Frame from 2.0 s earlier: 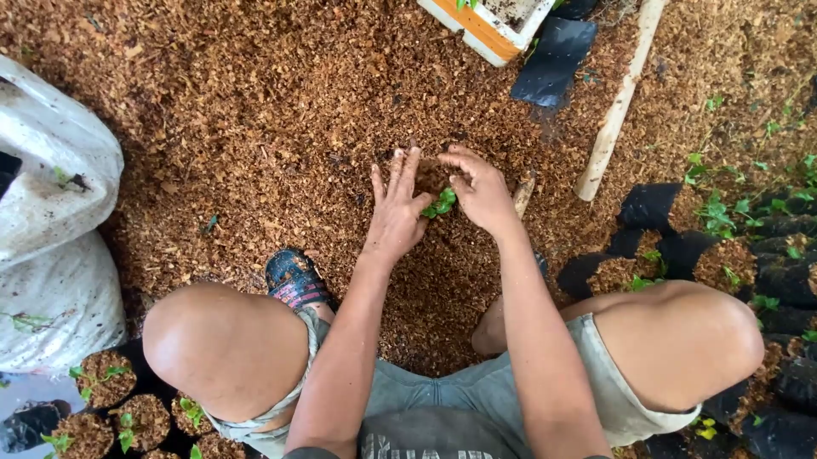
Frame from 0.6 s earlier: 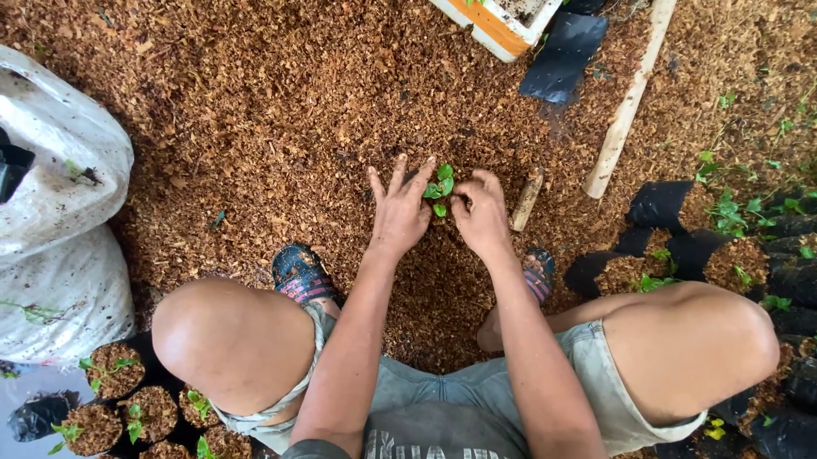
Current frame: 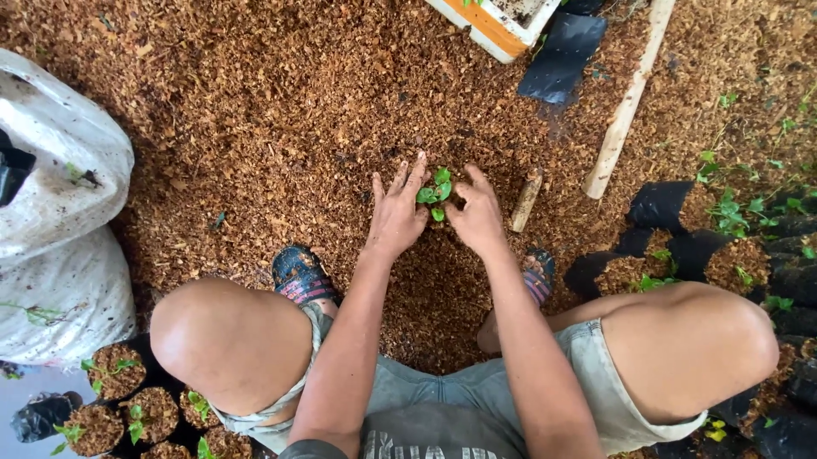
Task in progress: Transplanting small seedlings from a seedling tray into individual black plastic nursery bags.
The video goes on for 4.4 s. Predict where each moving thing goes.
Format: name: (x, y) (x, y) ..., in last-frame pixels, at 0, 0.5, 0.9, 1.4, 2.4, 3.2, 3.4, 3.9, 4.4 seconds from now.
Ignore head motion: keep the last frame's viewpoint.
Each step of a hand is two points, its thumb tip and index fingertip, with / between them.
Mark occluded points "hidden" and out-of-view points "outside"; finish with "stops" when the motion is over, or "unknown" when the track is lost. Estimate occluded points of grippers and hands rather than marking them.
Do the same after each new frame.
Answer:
sawdust-filled black nursery bag with seedling: (439, 195) (435, 193) (437, 195) (434, 196) (362, 164) (417, 191) (418, 189) (424, 193) (413, 198)
left hand: (423, 215)/(423, 158) (423, 206)/(415, 168) (428, 215)/(420, 164) (419, 202)/(405, 183) (325, 190)/(336, 182) (408, 210)/(381, 173) (408, 197)/(384, 161) (409, 205)/(424, 188) (411, 213)/(409, 195)
right hand: (446, 208)/(448, 192) (460, 210)/(456, 199) (449, 209)/(453, 201) (467, 208)/(468, 198) (410, 218)/(401, 202) (461, 182)/(458, 169) (440, 181)/(422, 157) (450, 196)/(440, 180) (427, 227)/(434, 206)

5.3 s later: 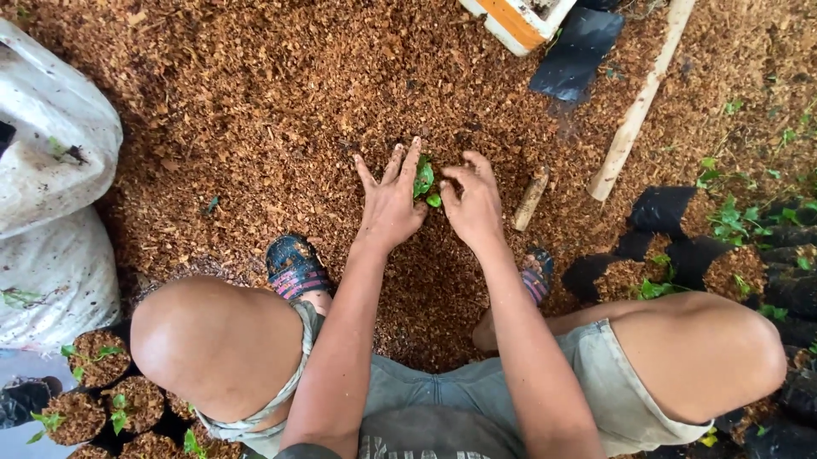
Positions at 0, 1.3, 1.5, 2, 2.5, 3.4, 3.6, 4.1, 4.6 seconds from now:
sawdust-filled black nursery bag with seedling: (429, 186) (427, 186) (427, 185) (417, 191) (420, 191) (422, 195) (423, 195) (419, 196) (358, 140)
left hand: (425, 209)/(417, 145) (425, 199)/(427, 156) (428, 201)/(430, 149) (412, 214)/(406, 148) (414, 211)/(404, 166) (377, 177)/(362, 154) (405, 196)/(392, 193) (397, 192)/(391, 193) (317, 163)/(314, 162)
right hand: (447, 187)/(446, 173) (454, 187)/(443, 154) (438, 177)/(429, 157) (426, 231)/(419, 222) (441, 207)/(443, 204) (469, 187)/(464, 194) (466, 189)/(463, 189) (461, 180)/(455, 188) (456, 152)/(426, 162)

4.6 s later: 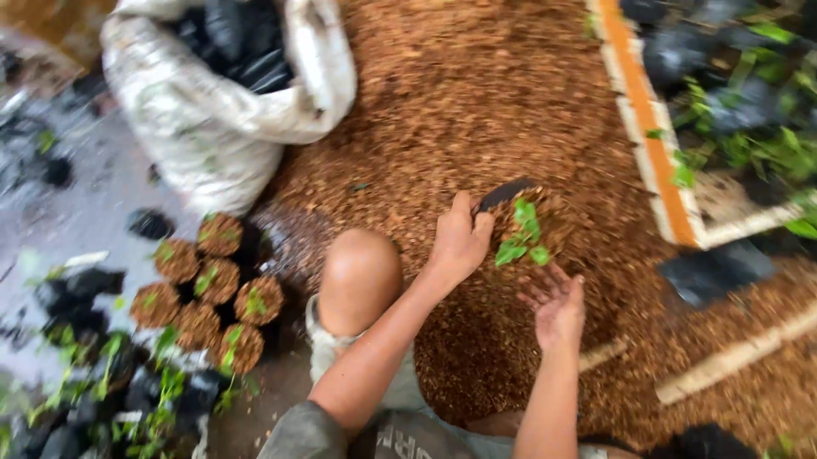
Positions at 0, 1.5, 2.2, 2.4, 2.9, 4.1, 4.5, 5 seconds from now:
sawdust-filled black nursery bag with seedling: (523, 224) (274, 244) (272, 246) (271, 245) (270, 246) (265, 245) (265, 242) (263, 251)
left hand: (485, 220)/(481, 216) (290, 261)/(296, 266) (288, 264)/(290, 260) (288, 266)/(289, 264) (282, 270)/(298, 262) (274, 270)/(288, 261) (322, 226)/(320, 214) (289, 250)/(282, 239)
right hand: (581, 276)/(550, 265) (512, 273)/(506, 268) (509, 277)/(506, 270) stops

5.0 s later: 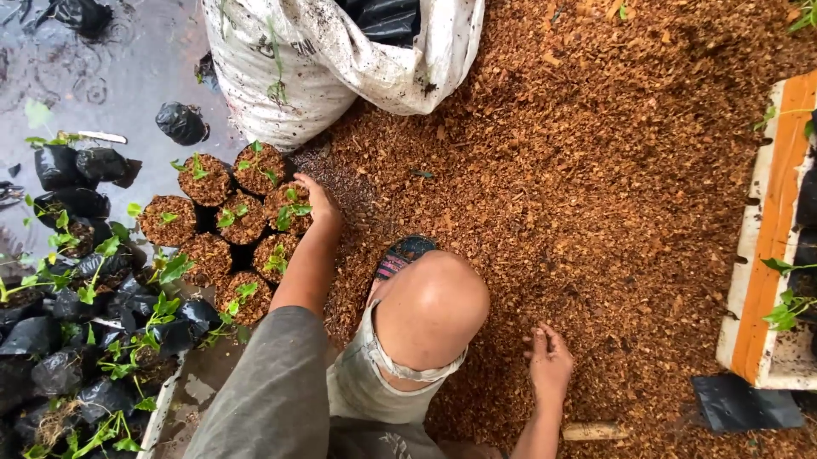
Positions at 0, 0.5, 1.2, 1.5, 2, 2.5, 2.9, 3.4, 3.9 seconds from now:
sawdust-filled black nursery bag with seedling: (290, 208) (290, 206) (309, 212) stops
left hand: (316, 214)/(311, 199) (316, 219)/(314, 203) (415, 197)/(412, 209) (583, 245)/(597, 232) (716, 401)/(701, 385) (625, 312)/(624, 312) (592, 303)/(596, 288) (599, 319)/(592, 305) (602, 301)/(595, 314)
right hand: (538, 336)/(540, 323) (541, 335)/(542, 323) (563, 350)/(566, 335) (567, 356)/(571, 341) (581, 364)/(581, 351) (599, 394)/(603, 384) (665, 399)/(661, 393) (813, 338)/(808, 331) outside

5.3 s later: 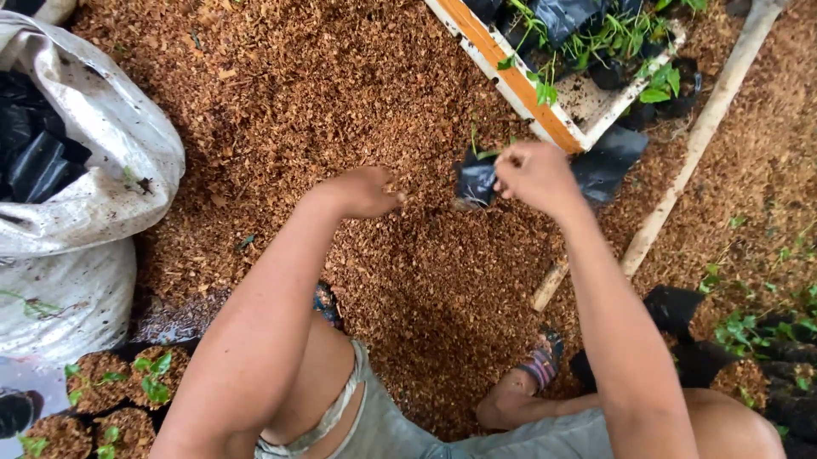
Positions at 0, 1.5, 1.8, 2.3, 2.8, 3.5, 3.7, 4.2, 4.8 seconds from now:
small seedling in black plastic sleeve: (476, 179) (480, 133) stops
stack of flat black plastic bags: (608, 163) (607, 154) (584, 175) (511, 163) (490, 166) (478, 160) (515, 179) (475, 215) (446, 183)
left hand: (392, 202)/(388, 188) (391, 204)/(371, 190) (402, 204)/(389, 189) (529, 216)/(480, 150) (504, 196)/(494, 145) (382, 98)/(379, 97) (367, 91)/(368, 90) (500, 178)/(488, 141) (459, 168)/(458, 170)
right hand: (501, 170)/(496, 170) (603, 176)/(612, 168) (579, 190)/(576, 197) (548, 183)/(537, 192) (503, 191)/(499, 199) (532, 187)/(523, 189) (559, 189)/(554, 189) (531, 224)/(518, 214) (487, 226)/(481, 192)

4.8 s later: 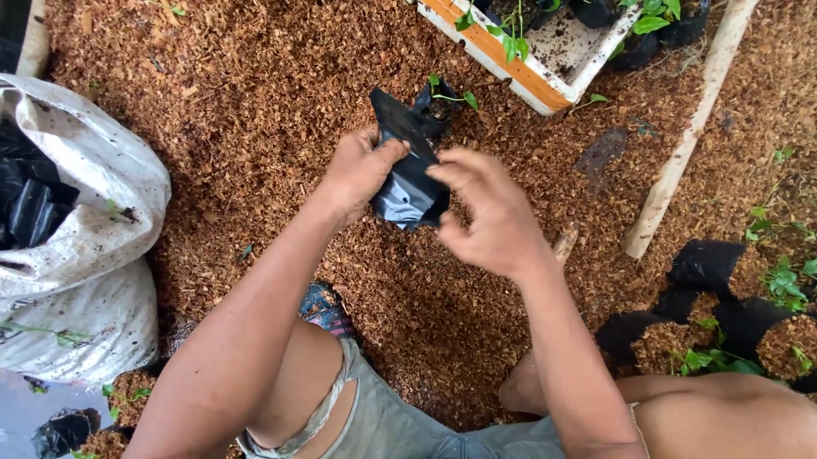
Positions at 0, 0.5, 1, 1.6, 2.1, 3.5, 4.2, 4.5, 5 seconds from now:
stack of flat black plastic bags: (408, 166) (418, 203) (446, 193) (440, 196) (430, 220) (449, 236) (594, 184) (487, 270) (467, 246)
single flat black plastic bag: hidden hidden hidden hidden hidden (410, 180) (366, 166) (381, 165) (447, 199)
left hand: (410, 149)/(412, 151) (387, 126)/(421, 128) (433, 171)/(438, 182) (450, 173)/(449, 183) (413, 171)/(413, 182) (415, 155)/(403, 126) (342, 161)/(343, 163) (362, 162)/(348, 155) (425, 193)/(441, 187)
right hand: (448, 208)/(430, 173) (451, 184)/(448, 192) (475, 157)/(484, 160) (481, 168)/(481, 168) (453, 184)/(453, 188) (469, 212)/(466, 199) (618, 215)/(634, 189) (476, 230)/(460, 199) (441, 237)/(464, 154)

